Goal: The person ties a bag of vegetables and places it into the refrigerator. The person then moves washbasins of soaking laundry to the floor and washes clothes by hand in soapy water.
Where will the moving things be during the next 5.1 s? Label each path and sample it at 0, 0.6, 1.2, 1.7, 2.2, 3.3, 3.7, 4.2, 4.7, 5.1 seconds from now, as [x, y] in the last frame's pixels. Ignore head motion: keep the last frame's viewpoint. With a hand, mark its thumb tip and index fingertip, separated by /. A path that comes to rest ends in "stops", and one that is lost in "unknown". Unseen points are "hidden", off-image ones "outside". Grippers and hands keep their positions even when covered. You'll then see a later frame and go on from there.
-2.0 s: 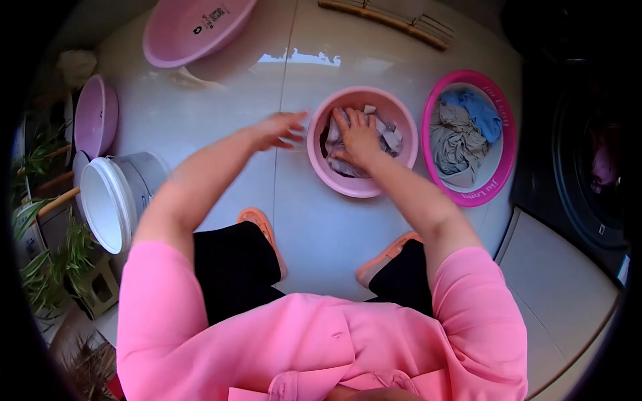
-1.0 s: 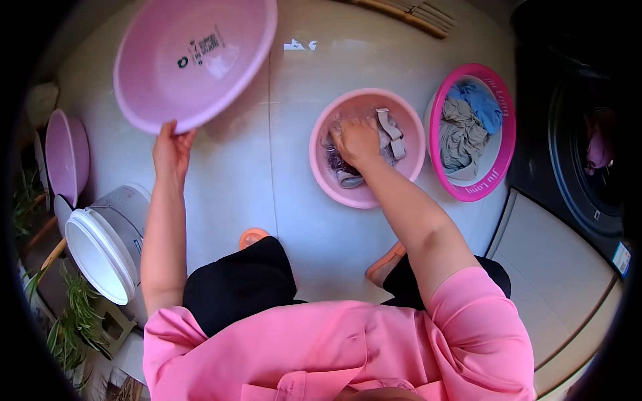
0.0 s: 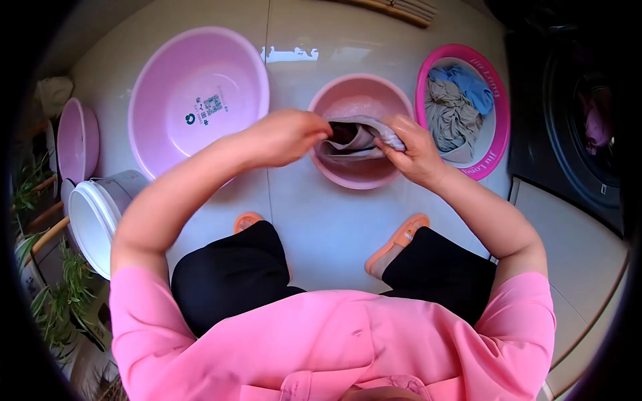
pale mauve bra: [361, 138] [369, 128] [370, 135] [352, 153] [366, 132] [363, 136] [381, 129] [364, 146] [377, 143] [383, 135]
dark maroon underwear: [342, 132] [368, 151] [391, 167] [372, 151] [342, 127] stops
left hand: [317, 137]/[326, 132] [355, 135]/[351, 129] [376, 187]/[370, 175] [333, 143]/[362, 137] [358, 138]/[372, 137] [365, 137]/[377, 139] [363, 114]/[384, 124] [357, 145]/[365, 146] [379, 95]/[378, 109] [363, 88]/[367, 119]
right hand: [378, 145]/[386, 136] [359, 169]/[367, 121] [385, 141]/[375, 128] [344, 176]/[353, 153] [366, 128]/[369, 119] [355, 142]/[364, 141] [381, 133]/[382, 123] [357, 140]/[366, 135] [396, 120]/[396, 86] [403, 119]/[387, 107]

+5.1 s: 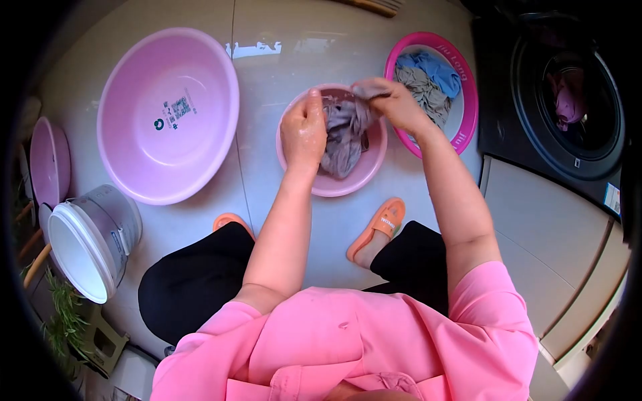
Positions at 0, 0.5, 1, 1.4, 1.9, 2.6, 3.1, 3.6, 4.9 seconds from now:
pale mauve bra: [344, 132] [337, 136] [360, 128] [339, 129] [323, 150] [340, 170] [344, 139] [333, 133] [333, 162]
left hand: [320, 89]/[327, 116] [334, 130]/[344, 130] [386, 148]/[385, 139] [323, 133]/[338, 129] [322, 131]/[333, 130] [332, 129]/[341, 134] [334, 102]/[342, 111] [298, 112]/[343, 114] [323, 123]/[344, 134]
right hand: [365, 113]/[348, 102] [337, 125]/[343, 137] [391, 117]/[374, 122] [364, 126]/[354, 113] [316, 145]/[328, 148] [325, 127]/[336, 129] [346, 141]/[350, 116] [331, 166]/[326, 157] [327, 182]/[338, 158]

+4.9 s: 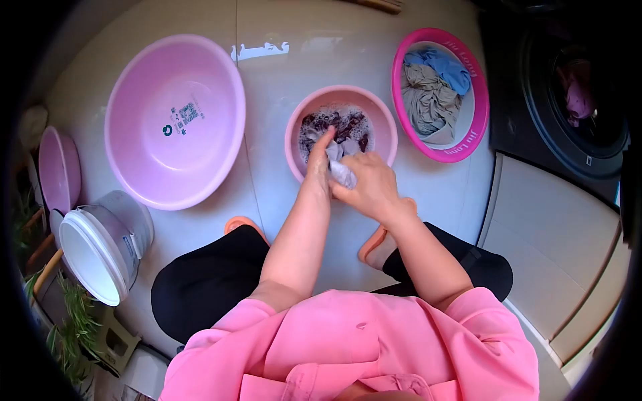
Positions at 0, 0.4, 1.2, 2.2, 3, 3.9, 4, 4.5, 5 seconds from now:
pale mauve bra: [342, 165] [349, 171] [370, 153] [372, 142] [375, 149] [179, 107] [175, 112] stops
dark maroon underwear: [332, 128] [332, 128] [332, 128] [332, 128] [332, 128] [327, 136] [331, 133] [318, 135] [335, 155]
left hand: [332, 125]/[353, 136] [341, 134]/[353, 140] [329, 123]/[369, 131] [389, 165]/[375, 135] [378, 165]/[368, 153] [346, 145]/[352, 149] [338, 146]/[345, 149] [313, 127]/[327, 132] [335, 136]/[344, 138]
right hand: [336, 186]/[347, 161] [327, 169]/[328, 161] [363, 146]/[353, 134] [370, 135]/[365, 127] [353, 138]/[352, 133] [184, 81]/[209, 43] [254, 76]/[262, 66] [331, 152]/[329, 135] [330, 157]/[332, 159]

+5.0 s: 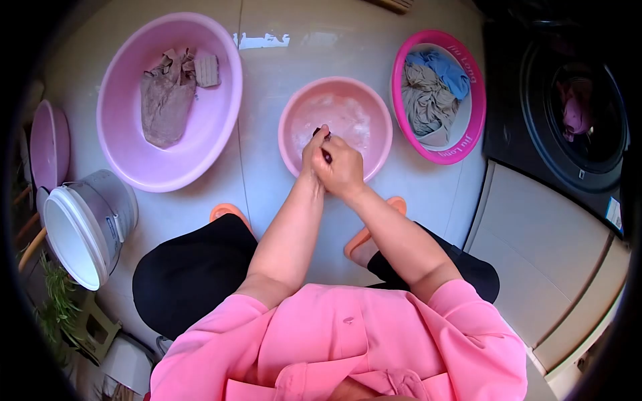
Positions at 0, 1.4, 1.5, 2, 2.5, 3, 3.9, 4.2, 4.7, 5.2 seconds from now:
dark maroon underwear: [325, 148] [348, 126] [358, 127] [353, 130] [330, 137] [341, 133] [365, 134] [368, 134] [342, 137] [349, 122]
left hand: [326, 130]/[336, 132] [319, 116]/[322, 113] [328, 122]/[327, 117] [307, 104]/[331, 107] [311, 114]/[312, 120] [303, 116]/[307, 114] [327, 133]/[328, 128] [302, 126]/[296, 110] [315, 131]/[337, 114] [317, 128]/[329, 110]
right hand: [318, 151]/[321, 152] [381, 103]/[373, 116] [392, 97]/[384, 111] [387, 140]/[369, 121] [354, 124]/[360, 117] [393, 121]/[385, 117] [420, 114]/[405, 109] [429, 127]/[421, 115] [377, 146]/[381, 121] [394, 112]/[386, 104]

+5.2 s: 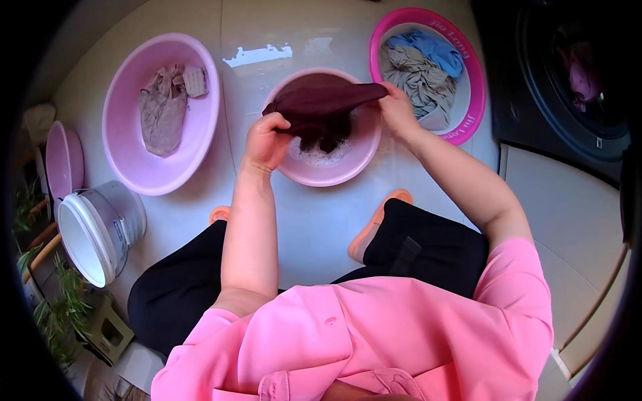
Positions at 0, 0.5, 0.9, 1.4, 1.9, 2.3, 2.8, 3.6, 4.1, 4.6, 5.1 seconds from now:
dark maroon underwear: [320, 108] [343, 110] [350, 123] [327, 137] [313, 139] [311, 123] [319, 124] [312, 119] [305, 130] [314, 141] [321, 119]
left hand: [283, 117]/[299, 100] [302, 122]/[285, 108] [339, 110]/[329, 117] [310, 123]/[307, 123] [288, 105]/[297, 111] [302, 109]/[312, 115] [291, 99]/[303, 104] [276, 95]/[289, 90] [289, 99]/[297, 103] [308, 106]/[317, 110] [306, 99]/[314, 109]
right hand: [373, 94]/[364, 87] [386, 85]/[375, 94] [375, 132]/[363, 131] [332, 109]/[334, 109] [303, 120]/[311, 122] [294, 126]/[305, 134] [328, 98]/[335, 111] [330, 109]/[324, 119] [301, 116]/[308, 123] [310, 107]/[314, 115] [329, 94]/[330, 106]

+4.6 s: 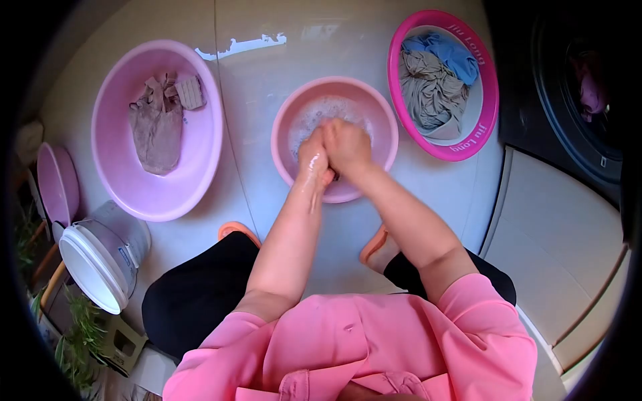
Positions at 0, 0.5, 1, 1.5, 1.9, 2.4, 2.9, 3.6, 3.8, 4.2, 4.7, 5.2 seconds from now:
dark maroon underwear: [330, 163] [335, 136] [327, 132] [310, 134] [335, 151] [326, 151] [331, 132] [352, 133] [337, 153] [323, 147] [336, 149] [340, 137]
left hand: [321, 123]/[332, 128] [321, 119]/[330, 130] [299, 113]/[299, 107] [292, 117]/[308, 124] [327, 125]/[338, 136] [313, 124]/[324, 128] [301, 117]/[312, 123] [324, 125]/[333, 131] [328, 123]/[338, 133] [299, 120]/[306, 124] [325, 126]/[337, 136] [305, 91]/[331, 95]
right hand: [325, 127]/[329, 135] [343, 107]/[342, 117] [344, 106]/[337, 105] [311, 150]/[318, 150] [331, 116]/[336, 129] [322, 117]/[328, 126] [310, 150]/[316, 155] [316, 137]/[321, 139] [331, 109]/[331, 113] [318, 126]/[327, 124] [334, 110]/[337, 116] [337, 124]/[337, 92]

